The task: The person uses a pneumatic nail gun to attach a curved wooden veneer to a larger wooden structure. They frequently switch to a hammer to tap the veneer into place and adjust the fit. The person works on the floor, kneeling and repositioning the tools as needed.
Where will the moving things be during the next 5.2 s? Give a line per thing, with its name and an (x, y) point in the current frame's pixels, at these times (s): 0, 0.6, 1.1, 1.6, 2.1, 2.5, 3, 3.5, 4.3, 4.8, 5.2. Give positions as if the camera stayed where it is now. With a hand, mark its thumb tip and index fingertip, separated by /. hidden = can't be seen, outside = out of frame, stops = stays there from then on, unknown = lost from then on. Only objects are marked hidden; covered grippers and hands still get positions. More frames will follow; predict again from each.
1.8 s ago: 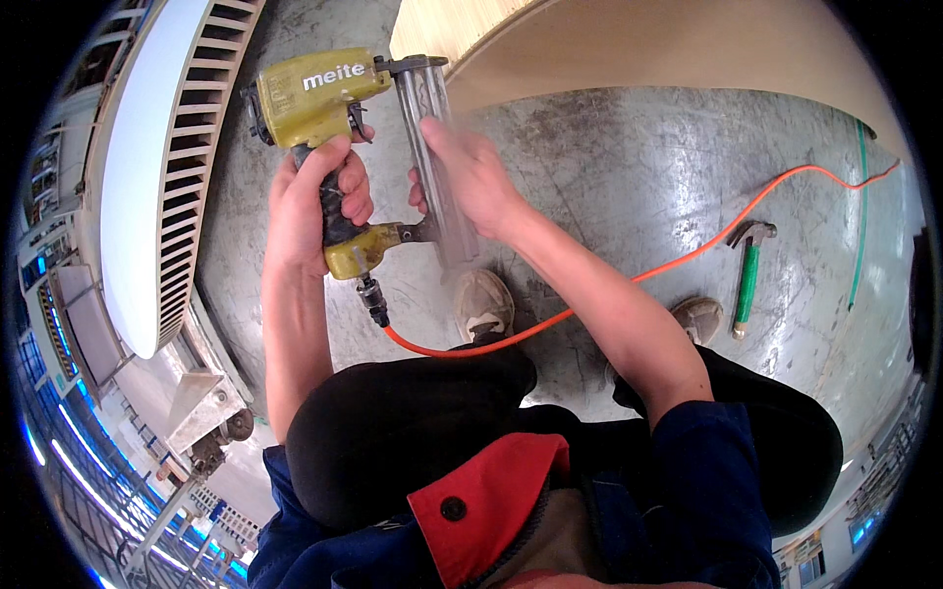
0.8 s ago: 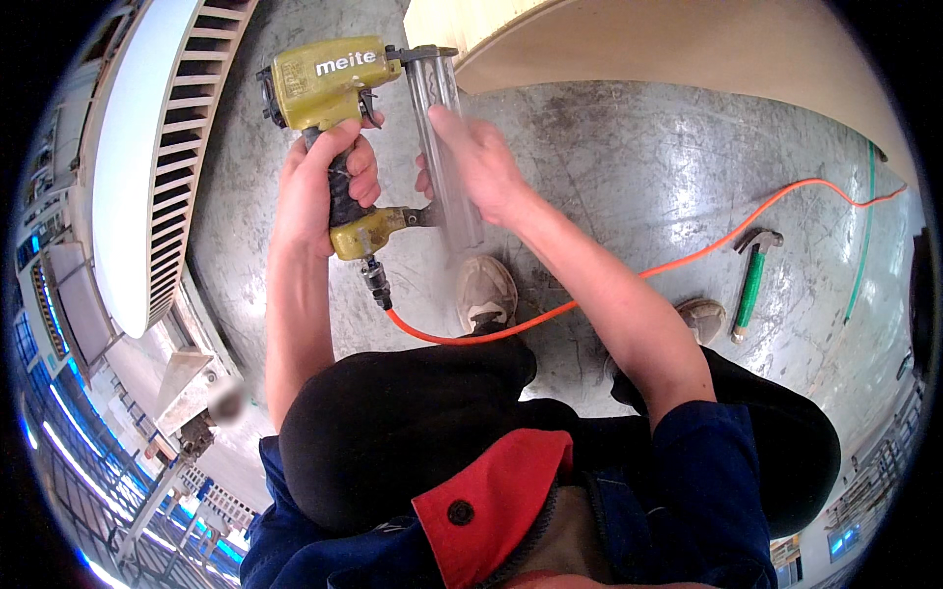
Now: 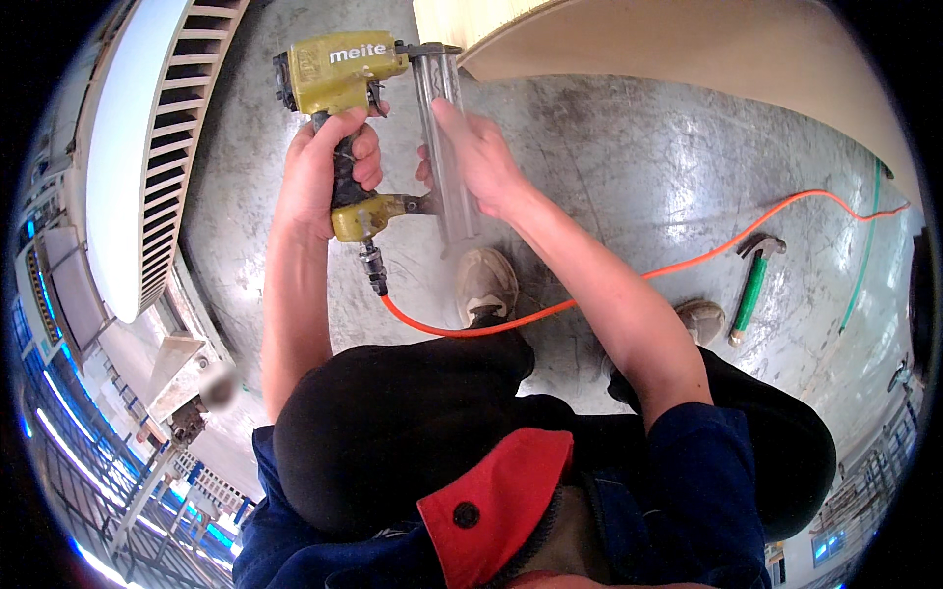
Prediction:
yellow pneumatic nail gun: (357, 103) (356, 109) (357, 108) (367, 126) (389, 166) (412, 152) stops
green-handled claw hammer: (753, 281) (753, 281) (753, 281) (753, 281) (753, 281) (744, 293) (676, 163) outside hidden hidden outside
left hand: (358, 109)/(382, 110) (356, 116)/(383, 113) (358, 117)/(381, 118) (365, 134)/(386, 132) (375, 163)/(387, 155) (430, 177)/(421, 168) (666, 205)/(671, 148) outside unknown
right hand: (439, 99)/(424, 135) (433, 105)/(420, 139) (435, 105)/(422, 139) (433, 129)/(436, 152) (770, 242)/(786, 242) (732, 290)/(738, 296) (626, 241)/(648, 178) (693, 328)/(694, 296) (685, 325)/(682, 298) stops

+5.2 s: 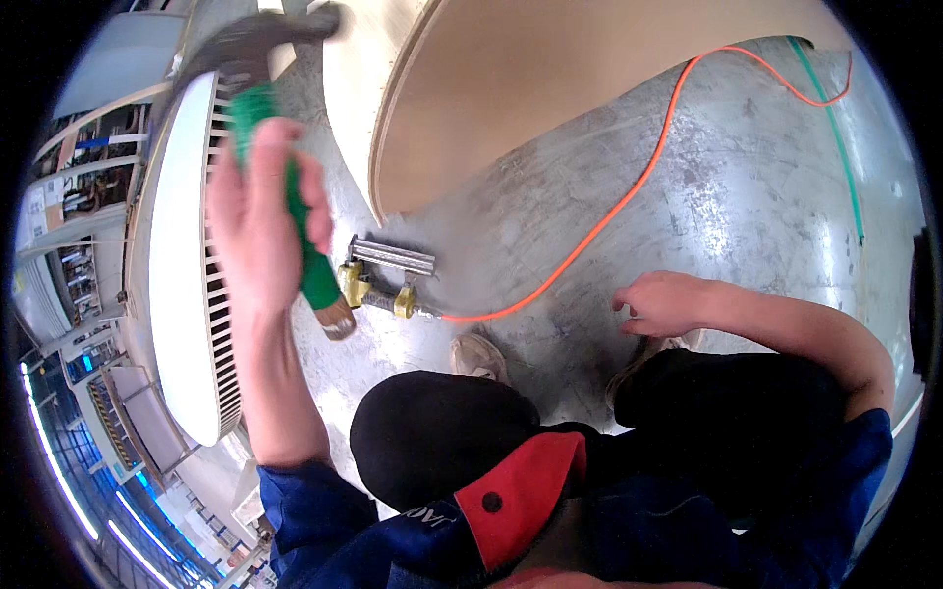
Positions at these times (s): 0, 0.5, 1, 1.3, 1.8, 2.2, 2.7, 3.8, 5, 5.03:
green-handled claw hammer: (271, 155) (282, 211) (268, 196) (268, 206) (340, 226) (326, 225) (275, 256) (272, 265) (343, 257) (336, 253)
left hand: (265, 136)/(295, 145) (265, 174)/(294, 179) (269, 166)/(300, 180) (272, 188)/(295, 194) (307, 204)/(321, 212) (325, 205)/(340, 216) (267, 219)/(292, 218) (259, 246)/(289, 232) (336, 233)/(348, 242) (330, 226)/(344, 236)

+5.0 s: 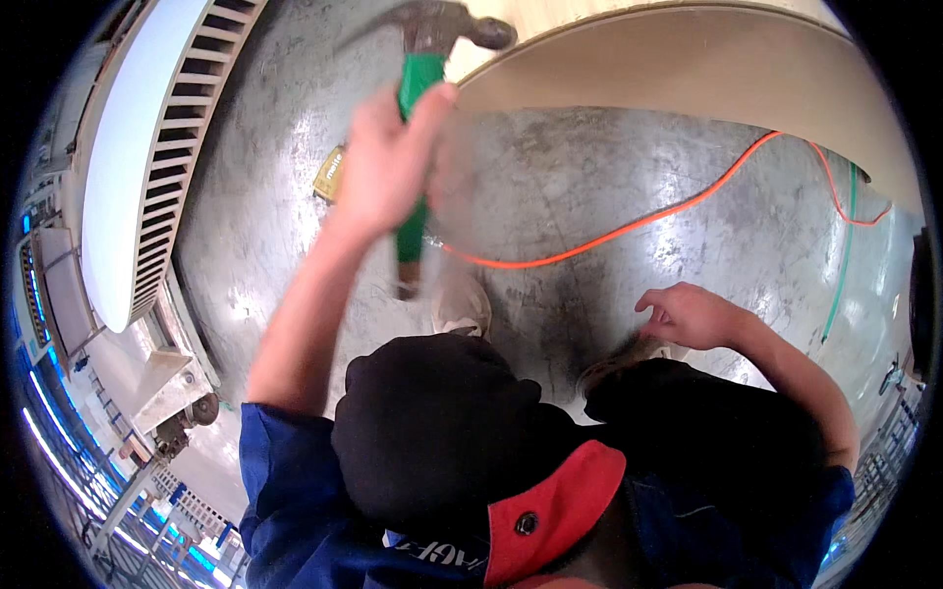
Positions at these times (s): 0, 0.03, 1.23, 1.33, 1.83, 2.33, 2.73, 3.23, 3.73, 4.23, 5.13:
green-handled claw hammer: (418, 130) (413, 120) (384, 153) (335, 147) (397, 148) (371, 131) (353, 153) (388, 162) (332, 155) (398, 170) (383, 173)
left hand: (432, 91)/(430, 112) (428, 78)/(428, 102) (363, 95)/(389, 96) (317, 101)/(351, 93) (419, 93)/(422, 109) (370, 78)/(392, 92) (374, 105)/(391, 116) (415, 108)/(416, 125) (350, 107)/(368, 120) (405, 117)/(410, 134) (392, 123)/(399, 136)

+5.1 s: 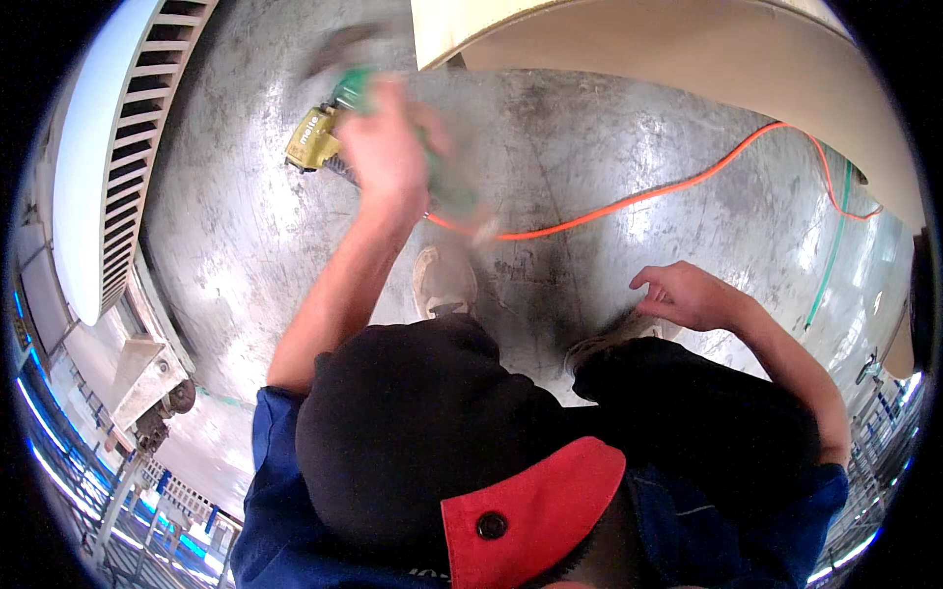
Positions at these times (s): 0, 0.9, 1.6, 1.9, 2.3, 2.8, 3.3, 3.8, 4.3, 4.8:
yellow pneumatic nail gun: (321, 140) (321, 140) (321, 140) (321, 140) (325, 126) (408, 21) (462, 3) outside (369, 134) (493, 125)
green-handled claw hammer: (390, 125) (491, 77) (523, 146) (607, 211) (615, 290) (666, 321) (666, 321) (666, 321) (606, 291) (597, 293)
left hand: (392, 73)/(398, 89) (421, 48)/(436, 71) (507, 135)/(514, 152) (415, 171)/(391, 171) (344, 130)/(326, 131) (435, 27)/(455, 58) (489, 2)/(503, 22) (466, 5)/(493, 22) (335, 131)/(342, 132) (386, 191)/(388, 202)
right hand: (646, 307)/(642, 288) (594, 258)/(590, 244) (499, 262)/(495, 248) (583, 257)/(593, 265) (638, 305)/(641, 289) (582, 134)/(557, 124) (587, 104)/(534, 138) (577, 103)/(519, 137) (603, 306)/(616, 284) (621, 309)/(619, 289)

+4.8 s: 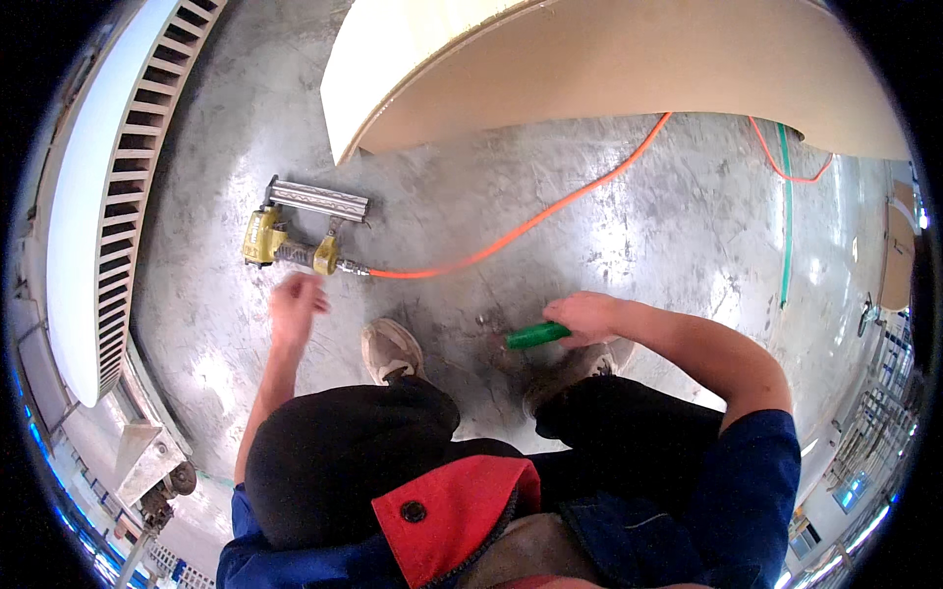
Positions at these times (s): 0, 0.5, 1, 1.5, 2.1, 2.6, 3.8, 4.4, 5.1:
yellow pneumatic nail gun: (299, 227) (299, 227) (299, 227) (299, 227) (299, 227) (299, 227) (290, 132) (313, 110) (299, 234)
green-handled claw hammer: (536, 334) (403, 206) (245, 187) (334, 137) (384, 145) (461, 284) (516, 302) stops
left hand: (321, 279)/(326, 289) (397, 223)/(400, 179) (269, 145)/(290, 136) (328, 77)/(341, 102) (397, 124)/(389, 145) (484, 256)/(479, 264) (271, 156)/(306, 123) (287, 116)/(336, 106) (283, 232)/(295, 220)
right hand: (561, 343)/(555, 325) (379, 265)/(403, 209) (542, 319)/(531, 287) (612, 340)/(609, 322) (610, 331)/(606, 315) (607, 345)/(602, 329) (590, 338)/(586, 320) (593, 345)/(591, 329) (603, 321)/(598, 296)

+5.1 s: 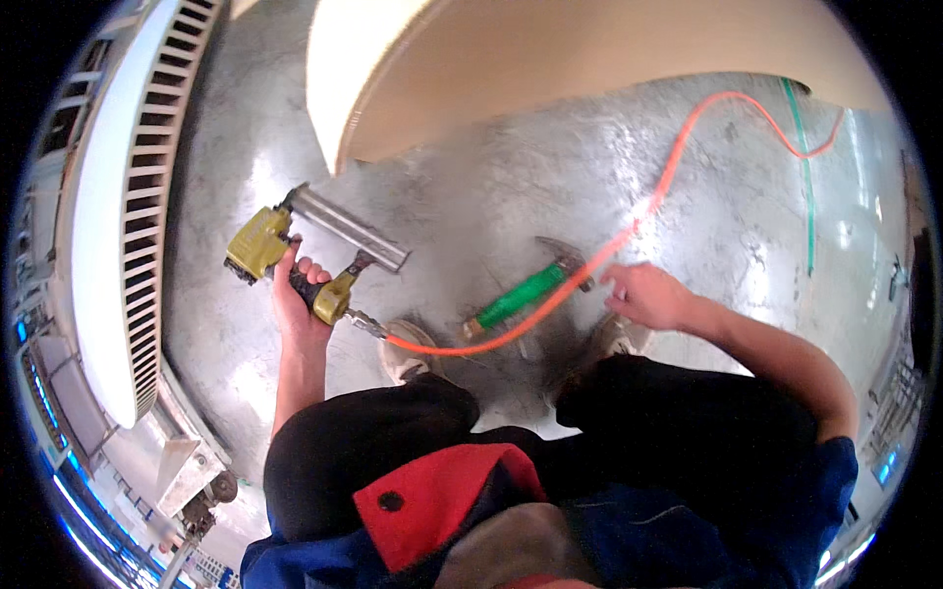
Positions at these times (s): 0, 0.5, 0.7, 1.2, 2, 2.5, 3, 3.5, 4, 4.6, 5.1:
yellow pneumatic nail gun: (302, 250) (357, 279) (365, 267) (374, 253) stops
green-handled claw hammer: (525, 294) (525, 294) (522, 293) (460, 231) (244, 182) (254, 144) (279, 62) (288, 49) (315, 216) (281, 225) (314, 234)
left hand: (286, 251)/(297, 237) (346, 276)/(358, 276) (356, 270)/(359, 273) (476, 255)/(462, 223) (278, 130)/(290, 150) (262, 89)/(279, 112) (289, 35)/(293, 57) (320, 18)/(313, 50) (303, 159)/(313, 176) (295, 178)/(302, 191) (322, 190)/(328, 205)
right hand: (614, 305)/(607, 279) (604, 267)/(599, 247) (557, 259)/(567, 242) (499, 211)/(488, 192) (615, 291)/(605, 268) (617, 298)/(608, 276) (604, 292)/(595, 270) (605, 282)/(597, 258) (445, 35)/(379, 1) (392, 74)/(371, 64) (402, 140)/(358, 130)

